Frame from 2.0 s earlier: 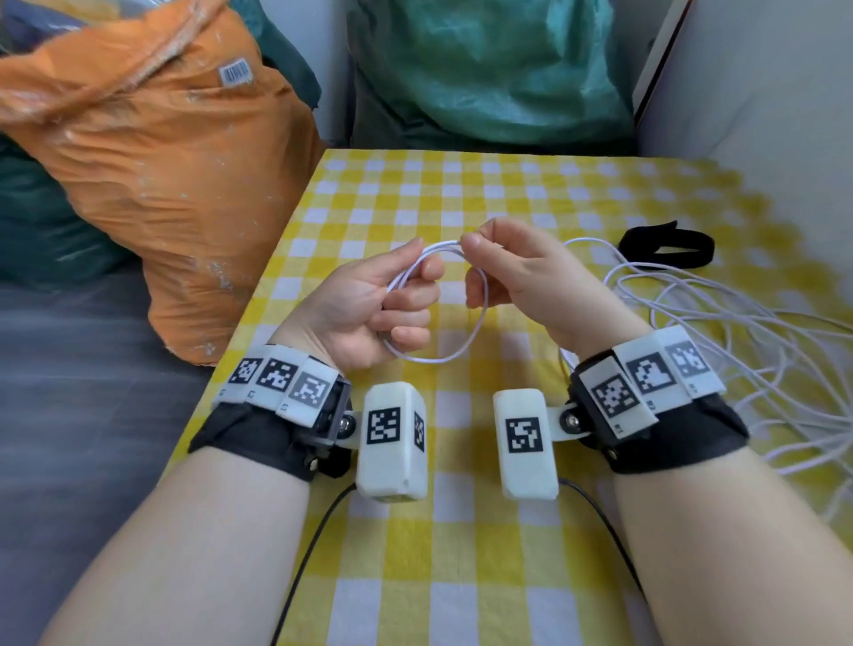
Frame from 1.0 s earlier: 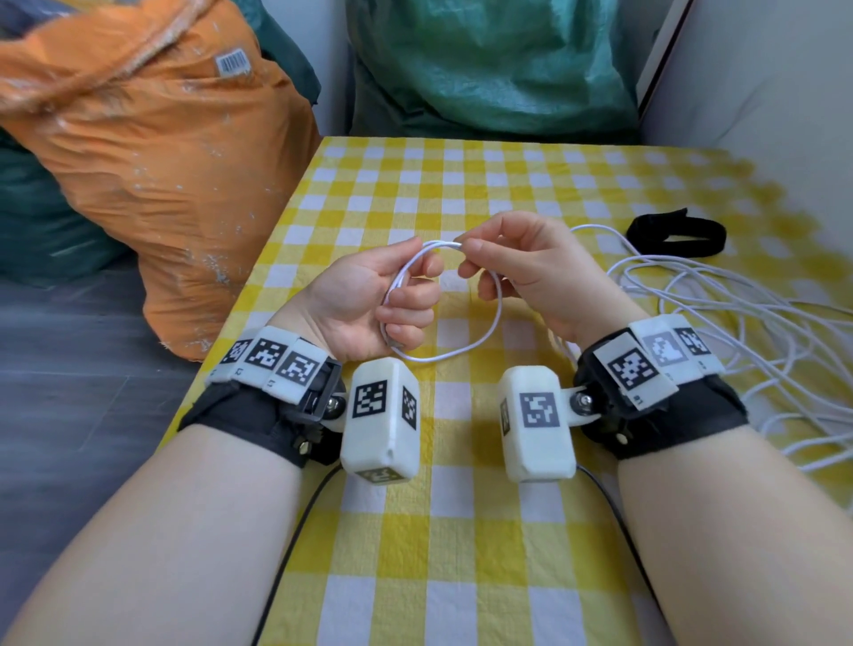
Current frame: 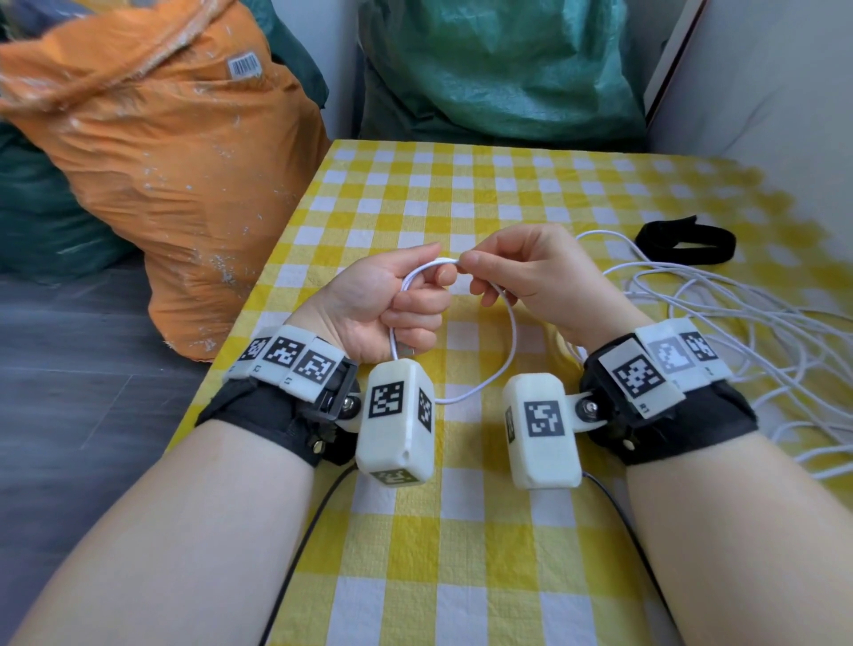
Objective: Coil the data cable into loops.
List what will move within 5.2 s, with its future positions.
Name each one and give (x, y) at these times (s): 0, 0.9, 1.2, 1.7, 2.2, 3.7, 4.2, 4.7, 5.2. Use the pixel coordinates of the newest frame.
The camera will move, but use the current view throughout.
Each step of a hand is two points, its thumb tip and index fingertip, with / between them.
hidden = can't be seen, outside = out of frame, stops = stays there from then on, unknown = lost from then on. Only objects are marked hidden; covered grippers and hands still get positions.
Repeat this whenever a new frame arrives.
white data cable: (454, 326) (390, 224) (378, 223) (417, 211) (489, 231) (518, 237) (515, 212) (492, 194) (389, 162)
left hand: (445, 246)/(444, 279) (280, 208)/(296, 193) (270, 213)/(288, 191) (395, 99)/(414, 99) (519, 199)/(519, 235) (467, 175)/(458, 205) (478, 160)/(495, 175) (434, 135)/(429, 159) (278, 137)/(265, 149)
right hand: (460, 255)/(462, 274) (555, 205)/(575, 243) (573, 200)/(578, 233) (549, 245)/(526, 239) (518, 230)/(546, 209) (593, 138)/(586, 169) (584, 151)/(583, 177) (562, 174)/(568, 203) (645, 181)/(647, 197)

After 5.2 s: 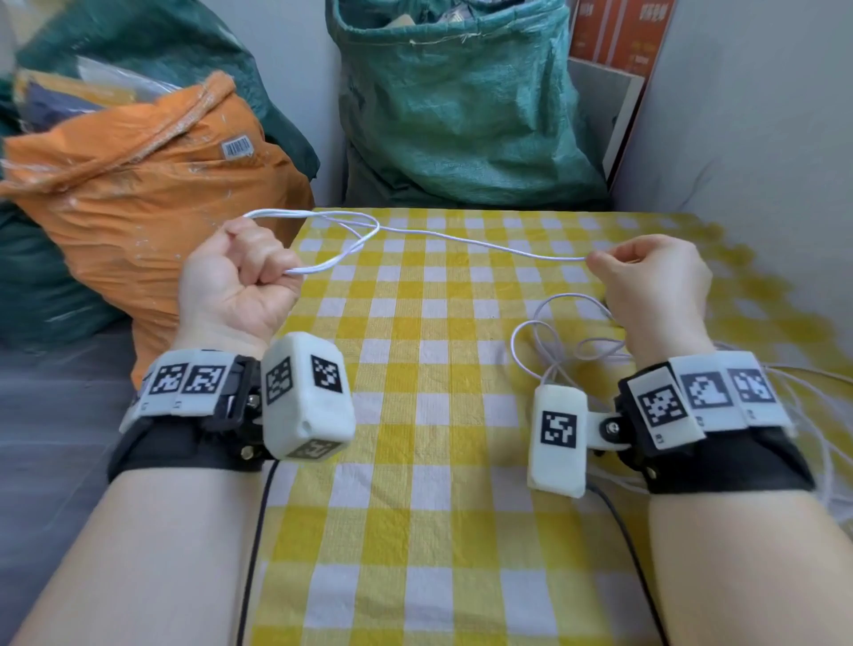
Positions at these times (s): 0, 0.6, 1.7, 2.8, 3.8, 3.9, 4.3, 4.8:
white data cable: (353, 237) (408, 278) (449, 285) (333, 249) (353, 240) (356, 244) (376, 256) (417, 303)
left hand: (249, 218)/(234, 230) (406, 230)/(414, 257) (383, 218)/(377, 250) (261, 246)/(237, 255) (268, 212)/(266, 233) (273, 206)/(272, 228) (317, 191)/(319, 224) (431, 239)/(425, 282)
right hand: (595, 245)/(599, 259) (453, 301)/(440, 298) (493, 241)/(468, 255) (562, 244)/(574, 242) (531, 307)/(515, 302) (532, 314)/(511, 307) (484, 322)/(464, 328) (437, 326)/(462, 298)

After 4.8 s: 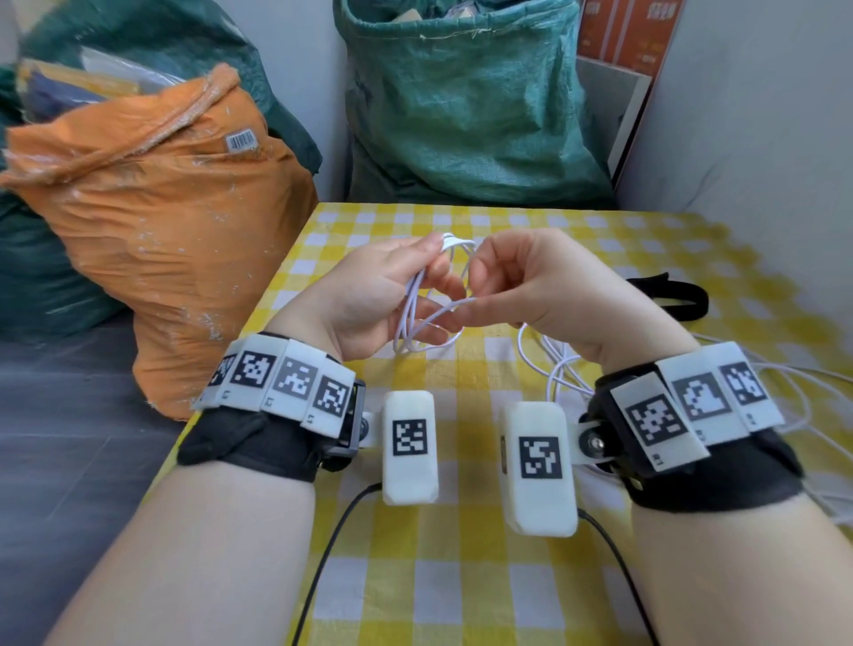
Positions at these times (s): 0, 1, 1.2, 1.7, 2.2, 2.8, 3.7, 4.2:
white data cable: (429, 298) (459, 299) (462, 292) (470, 272) (362, 242) (399, 275) (351, 233) (333, 218)
left hand: (443, 235)/(437, 277) (406, 228)/(398, 260) (398, 224)/(403, 253) (410, 211)/(433, 243) (275, 211)/(276, 232) (404, 212)/(408, 249) (283, 186)/(283, 212) (268, 172)/(279, 199)
right hand: (449, 321)/(475, 294) (488, 259)/(480, 284) (496, 245)/(491, 271) (511, 228)/(505, 252) (554, 241)/(572, 259) (465, 280)/(453, 272) (528, 275)/(528, 272) (506, 308)/(508, 321)

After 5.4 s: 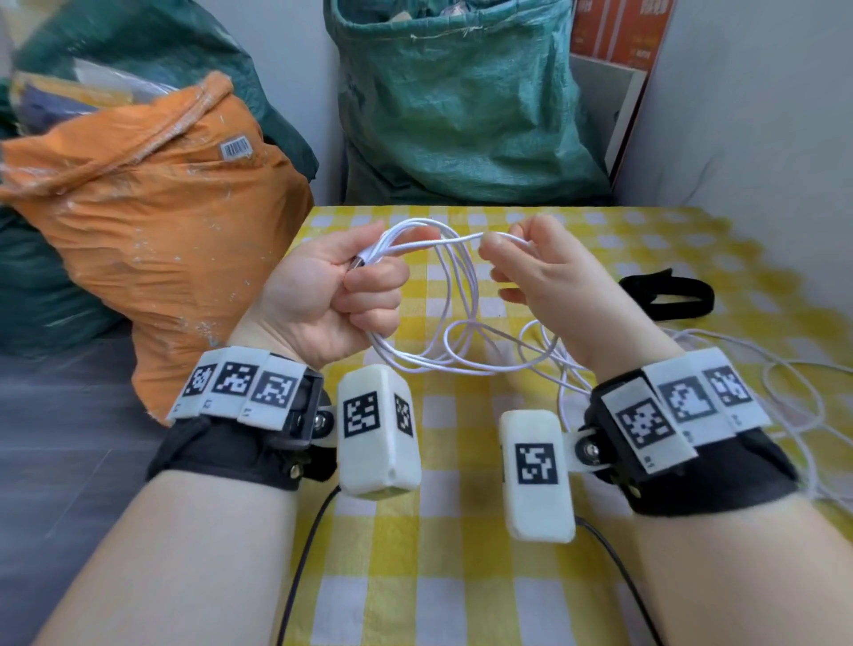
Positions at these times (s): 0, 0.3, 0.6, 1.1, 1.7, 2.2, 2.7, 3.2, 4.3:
white data cable: (433, 296) (442, 293) (460, 299) (470, 302) (449, 293) (405, 257) (400, 266) (408, 265) (374, 251)
left hand: (401, 232)/(449, 242) (409, 231)/(465, 240) (409, 257)/(432, 286) (420, 261)/(414, 293) (400, 239)/(384, 286) (337, 209)/(323, 250) (340, 217)/(330, 255) (337, 217)/(322, 252) (327, 191)/(336, 229)
right hand: (478, 239)/(504, 252) (450, 307)/(454, 275) (495, 254)/(484, 264) (493, 256)/(512, 257) (480, 254)/(494, 277) (483, 292)/(502, 320) (544, 252)/(557, 267) (535, 229)/(540, 239) (484, 319)/(466, 316)

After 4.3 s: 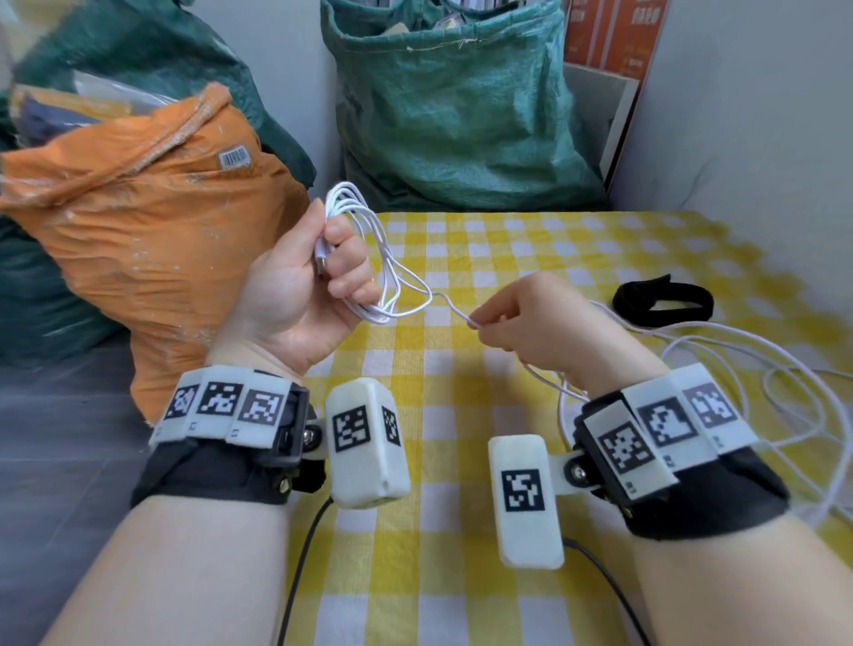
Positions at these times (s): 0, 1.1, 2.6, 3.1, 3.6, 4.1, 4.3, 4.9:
white data cable: (373, 260) (399, 286) (439, 288) (453, 296) (458, 301) (448, 291) (440, 299) (451, 329)
left hand: (326, 202)/(336, 240) (408, 243)/(414, 284) (390, 237)/(385, 258) (399, 251)/(409, 271) (416, 240)/(443, 276) (388, 245)/(391, 273) (379, 247)/(383, 279) (404, 269)/(412, 307)
right hand: (483, 326)/(465, 323) (437, 347)/(465, 298) (467, 288)/(463, 282) (513, 216)/(510, 266) (516, 235)/(514, 278) (513, 232)/(492, 252) (506, 235)/(504, 281) (494, 272)/(498, 308)

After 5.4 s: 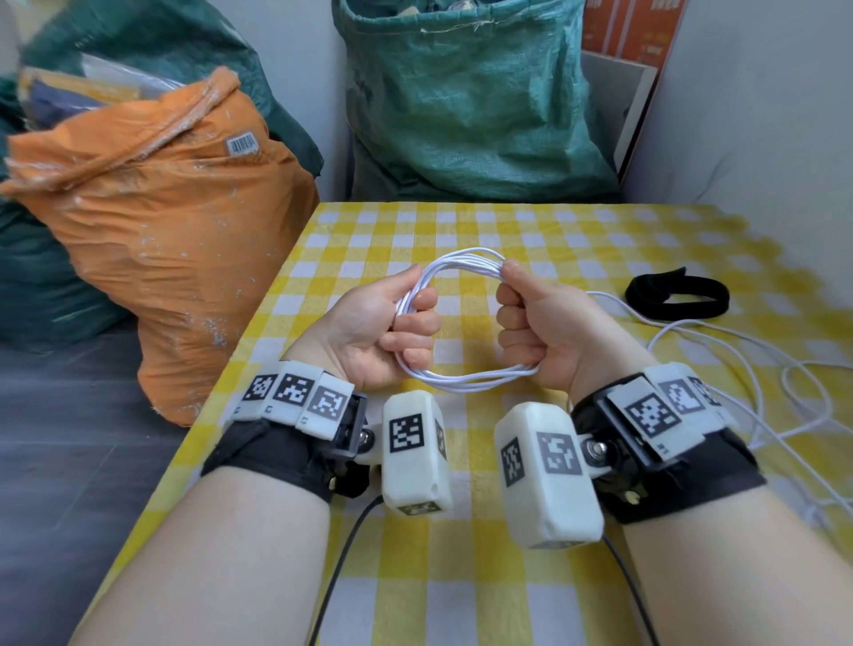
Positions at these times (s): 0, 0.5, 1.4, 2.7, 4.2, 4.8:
white data cable: (464, 320) (461, 310) (445, 302) (459, 335) (460, 331) (455, 298)
left hand: (424, 265)/(421, 301) (410, 252)/(409, 280) (383, 256)/(391, 277) (432, 280)/(445, 287) (421, 253)/(435, 281) (399, 230)/(408, 252)
right hand: (503, 258)/(514, 297) (507, 245)/(508, 285) (493, 266)/(490, 289) (514, 252)/(491, 256) (557, 199)/(563, 231) (488, 238)/(479, 272)

